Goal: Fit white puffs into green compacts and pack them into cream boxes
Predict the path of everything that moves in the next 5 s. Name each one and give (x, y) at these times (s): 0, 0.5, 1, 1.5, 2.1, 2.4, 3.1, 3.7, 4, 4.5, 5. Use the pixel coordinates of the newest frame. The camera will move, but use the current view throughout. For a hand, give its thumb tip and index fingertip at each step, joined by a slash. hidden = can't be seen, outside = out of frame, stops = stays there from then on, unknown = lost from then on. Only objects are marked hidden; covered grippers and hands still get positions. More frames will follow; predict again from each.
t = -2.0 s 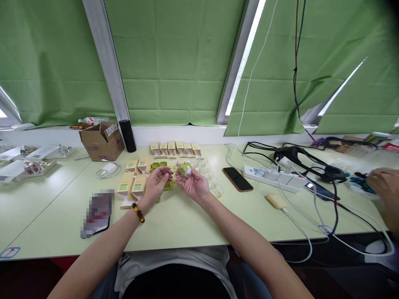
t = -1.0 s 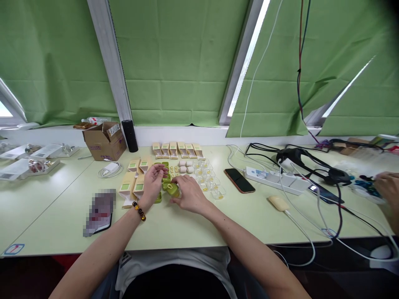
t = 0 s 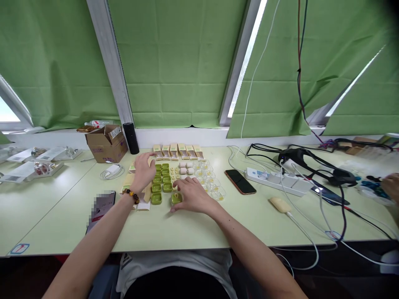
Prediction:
cream box with green label: (157, 151) (157, 151) (158, 149) (175, 134) (193, 159) (187, 160) (170, 164) (174, 176) (177, 175) (182, 162) (175, 164)
left hand: (154, 160)/(157, 155) (163, 166)/(162, 164) (161, 153)/(161, 153) (166, 169)/(173, 158) (175, 190)/(186, 184) (177, 173)/(171, 161) (172, 174)/(166, 164) (173, 184)/(173, 178) (171, 182)/(170, 180) (171, 178)/(173, 167) (173, 177)/(174, 165)
right hand: (170, 208)/(175, 189) (183, 176)/(183, 178) (183, 176)/(181, 176) (188, 166)/(189, 160) (191, 165)/(195, 159) (183, 172)/(189, 160) (180, 178)/(181, 166) (184, 180)/(183, 173) (184, 181)/(184, 175) (190, 167)/(192, 159) (187, 169)/(182, 163)

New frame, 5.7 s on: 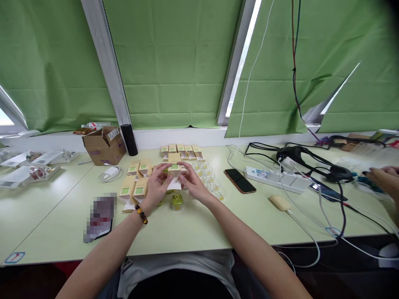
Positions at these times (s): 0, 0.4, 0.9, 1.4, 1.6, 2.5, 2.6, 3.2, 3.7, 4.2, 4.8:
clear compact with green lid: (176, 202) (176, 202) (176, 202) (176, 202) (176, 202) (176, 202) (176, 202) (176, 202) (176, 202) (177, 202) (194, 190)
cream box with green label: (175, 168) (175, 168) (176, 167) (175, 167) (173, 168) (172, 168) (173, 168) (172, 167) (166, 168) (163, 169) (173, 192)
left hand: (173, 175)/(172, 165) (174, 176)/(173, 167) (172, 183)/(173, 164) (174, 179)/(170, 163) (171, 176)/(168, 165) (173, 177)/(168, 168) (173, 177)/(169, 169) (173, 178)/(166, 166) (169, 173)/(161, 164) (164, 170)/(158, 158) (166, 194)/(174, 179)
right hand: (179, 175)/(177, 164) (179, 175)/(178, 166) (181, 173)/(180, 164) (180, 174)/(178, 164) (179, 175)/(176, 165) (177, 177)/(176, 166) (178, 177)/(176, 167) (177, 178)/(175, 167) (175, 188)/(166, 179) (178, 208)/(176, 195) (196, 194)/(189, 185)

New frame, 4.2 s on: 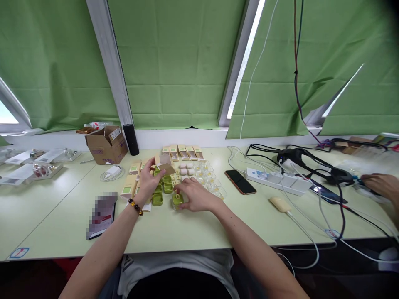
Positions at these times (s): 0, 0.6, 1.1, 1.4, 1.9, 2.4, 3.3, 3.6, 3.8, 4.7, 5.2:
clear compact with green lid: (178, 201) (195, 190) (191, 172) (190, 170) (187, 175) (178, 186) (179, 191) (178, 193) (178, 193) (179, 197) hidden
cream box with green label: (165, 169) (174, 192) (176, 198) stops
left hand: (165, 170)/(159, 158) (167, 193)/(175, 179) (167, 193)/(176, 178) (169, 182)/(171, 181) (174, 189)/(178, 192) (176, 190)/(175, 193) (168, 192)/(179, 179) (169, 192)/(180, 179) (168, 192)/(179, 178) (172, 190)/(178, 185) (173, 191)/(174, 184)
right hand: (179, 207)/(177, 194) (196, 194)/(190, 184) (193, 170)/(190, 168) (193, 169)/(190, 167) (190, 171)/(189, 173) (179, 186)/(176, 180) (181, 194)/(179, 190) (181, 187)/(181, 192) (181, 188)/(180, 191) (188, 187)/(183, 176) (183, 191)/(180, 183)

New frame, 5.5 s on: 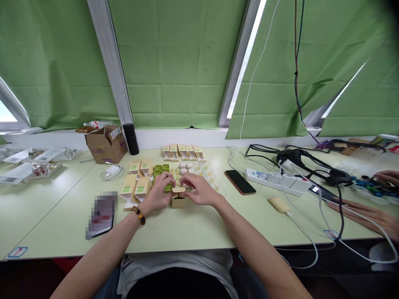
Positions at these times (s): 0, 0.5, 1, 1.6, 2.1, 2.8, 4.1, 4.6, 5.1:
cream box with green label: (178, 199) (178, 199) (178, 200) (178, 199) (179, 198) (179, 198) (158, 148) stops
left hand: (171, 191)/(175, 189) (173, 197)/(173, 195) (171, 197)/(173, 200) (173, 195)/(173, 199) (164, 191)/(170, 192) (164, 190)/(170, 189) (158, 153)/(164, 144) (158, 158)/(161, 151) (164, 164)/(162, 161)
right hand: (184, 193)/(184, 187) (184, 195)/(185, 193) (185, 198)/(184, 198) (185, 198)/(187, 199) (191, 195)/(191, 191) (191, 196)/(191, 190) (192, 180)/(188, 176) (191, 181)/(185, 176) (190, 182)/(184, 176)

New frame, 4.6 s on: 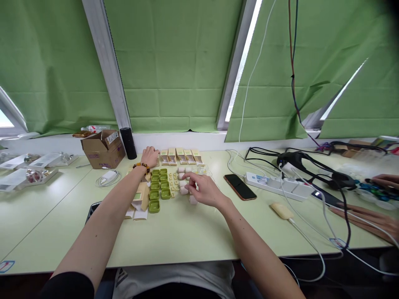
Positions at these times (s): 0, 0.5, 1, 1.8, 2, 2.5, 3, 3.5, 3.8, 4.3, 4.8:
green compact lid: (154, 207) (154, 207) (154, 207) (154, 207) (154, 207) (153, 207) (168, 189) (175, 178) (177, 178) (168, 180) (164, 178)
left hand: (156, 162)/(159, 155) (162, 169)/(160, 166) (158, 166)/(157, 160) (158, 165)/(157, 155) (161, 161)/(161, 152) (153, 172)/(158, 169) (159, 179)/(161, 172) (165, 184)/(165, 173) (172, 191)/(169, 174) (171, 185)/(169, 174) (162, 179)/(165, 171)
right hand: (188, 186)/(183, 181) (187, 187)/(181, 181) (189, 187)/(182, 180) (188, 186)/(182, 181) (184, 190)/(181, 188) (161, 214)/(156, 209) (173, 193)/(171, 193) (182, 178)/(182, 184) (183, 176)/(184, 184) (177, 180)/(177, 183) (174, 194)/(174, 197)

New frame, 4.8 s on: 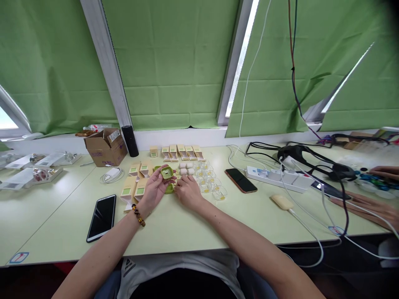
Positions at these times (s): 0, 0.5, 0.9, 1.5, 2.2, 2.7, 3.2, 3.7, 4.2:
green compact lid: (166, 173) (162, 171) (163, 172) (166, 174) (167, 176) (172, 176) (174, 181) stops
small pale yellow ring handle: (176, 184) (178, 182) (182, 177) (184, 172) (180, 175) (179, 175) (177, 179) stops
left hand: (164, 174)/(167, 166) (159, 172)/(162, 165) (161, 173)/(164, 167) (162, 173)/(167, 168) (160, 169)/(169, 169) (169, 179)/(173, 169) (172, 182)/(178, 174) (173, 183)/(178, 174) (174, 185)/(180, 176)
right hand: (177, 189)/(176, 192) (178, 180)/(177, 182) (185, 180)/(181, 182) (188, 169)/(190, 168) (182, 174)/(185, 173) (181, 176)/(179, 174) (179, 180)/(176, 180) (178, 181)/(175, 181) (177, 183)/(174, 184)

